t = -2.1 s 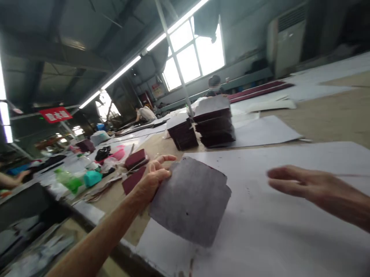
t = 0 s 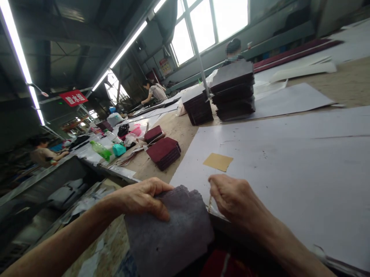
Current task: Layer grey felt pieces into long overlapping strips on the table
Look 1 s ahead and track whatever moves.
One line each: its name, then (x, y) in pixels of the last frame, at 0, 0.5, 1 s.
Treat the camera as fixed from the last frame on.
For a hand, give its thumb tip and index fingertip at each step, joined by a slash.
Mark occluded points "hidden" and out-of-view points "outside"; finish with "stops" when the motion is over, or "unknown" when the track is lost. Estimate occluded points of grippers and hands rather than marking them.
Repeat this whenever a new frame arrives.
stack of grey felt pieces with maroon backing: (169, 231) (171, 205) (175, 188)
left hand: (170, 220)/(187, 204) (166, 189)/(173, 175) (167, 174)/(173, 162)
right hand: (214, 184)/(214, 196) (217, 186)/(225, 149) (215, 243)/(200, 227)

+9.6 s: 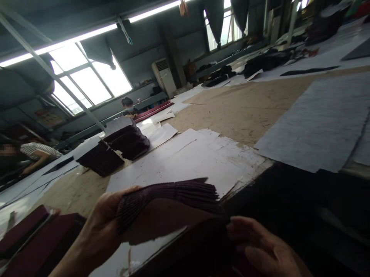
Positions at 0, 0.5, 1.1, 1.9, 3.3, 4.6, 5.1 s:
stack of grey felt pieces with maroon backing: (168, 209) (193, 221) (182, 182) (182, 178) (184, 176) stops
left hand: (137, 203)/(149, 200) (174, 219)/(175, 206) (170, 176)/(169, 174) (162, 166)/(167, 166) (167, 167)/(169, 164) (172, 169)/(171, 165) (171, 169)/(171, 168)
right hand: (244, 244)/(226, 223) (221, 235)/(213, 178) (190, 167)/(192, 166) (184, 164)/(189, 158) (185, 160)/(186, 158) (185, 158)/(186, 156) (184, 160)/(185, 155)

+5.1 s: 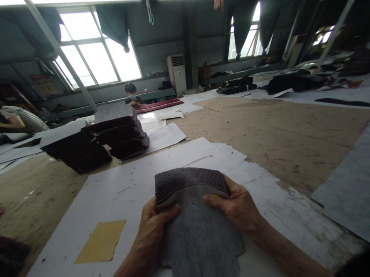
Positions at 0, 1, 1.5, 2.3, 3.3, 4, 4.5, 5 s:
stack of grey felt pieces with maroon backing: (199, 222) (192, 229) (198, 227) (197, 219) (199, 214) (200, 210) (189, 204) (187, 185)
left hand: (179, 205)/(178, 197) (173, 209)/(179, 194) (181, 213)/(178, 204) (170, 193)/(175, 201) (180, 205)/(179, 202) (180, 204)/(180, 202) (179, 199)/(179, 196) (176, 177)/(178, 181)
right hand: (205, 196)/(205, 183) (208, 206)/(203, 194) (210, 198)/(206, 190) (217, 176)/(205, 189) (212, 191)/(208, 182) (212, 199)/(203, 188) (207, 191)/(203, 184) (197, 172)/(194, 170)

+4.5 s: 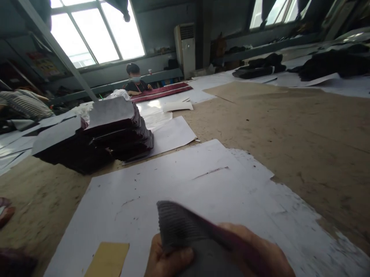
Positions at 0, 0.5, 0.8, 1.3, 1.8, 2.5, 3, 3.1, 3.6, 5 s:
stack of grey felt pieces with maroon backing: (202, 250) (200, 224) (194, 221) (196, 216) (199, 213) (194, 223) (195, 224) (198, 218) (194, 211) (199, 221)
left hand: (191, 246)/(189, 228) (186, 210)/(187, 210) (187, 206)/(187, 203) (183, 207)/(183, 203) (182, 205)/(179, 199) (183, 208)/(183, 204) (181, 208)/(177, 197) (181, 204)/(176, 194) (172, 204)/(157, 193) (173, 206)/(165, 192)
right hand: (226, 238)/(219, 218) (213, 204)/(208, 197) (210, 202)/(203, 192) (208, 198)/(205, 188) (206, 201)/(203, 195) (216, 206)/(206, 196) (210, 208)/(205, 199) (209, 208)/(208, 196) (216, 207)/(225, 182) (227, 196)/(228, 191)

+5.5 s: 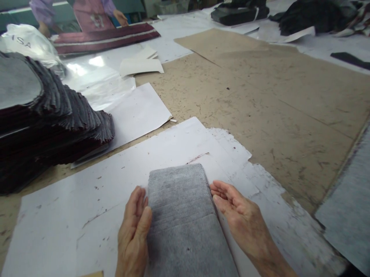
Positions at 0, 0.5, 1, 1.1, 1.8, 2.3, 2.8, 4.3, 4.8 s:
stack of grey felt pieces with maroon backing: (184, 225) (184, 225) (180, 234) (181, 240) (173, 220) (174, 218) (178, 221) stops
left hand: (144, 205)/(137, 190) (158, 218)/(142, 196) (154, 211)/(133, 190) (150, 208)/(138, 185) (146, 198)/(147, 189) (147, 192)/(148, 187) (147, 188)/(148, 184) (157, 193)/(149, 171) (154, 192)/(150, 174)
right hand: (215, 193)/(211, 184) (198, 189)/(208, 180) (196, 201)/(195, 196) (197, 203)/(198, 204) (183, 186)/(178, 177) (184, 170)/(181, 168) (184, 174)/(185, 173) (180, 171)/(173, 159) (179, 168)/(182, 164)

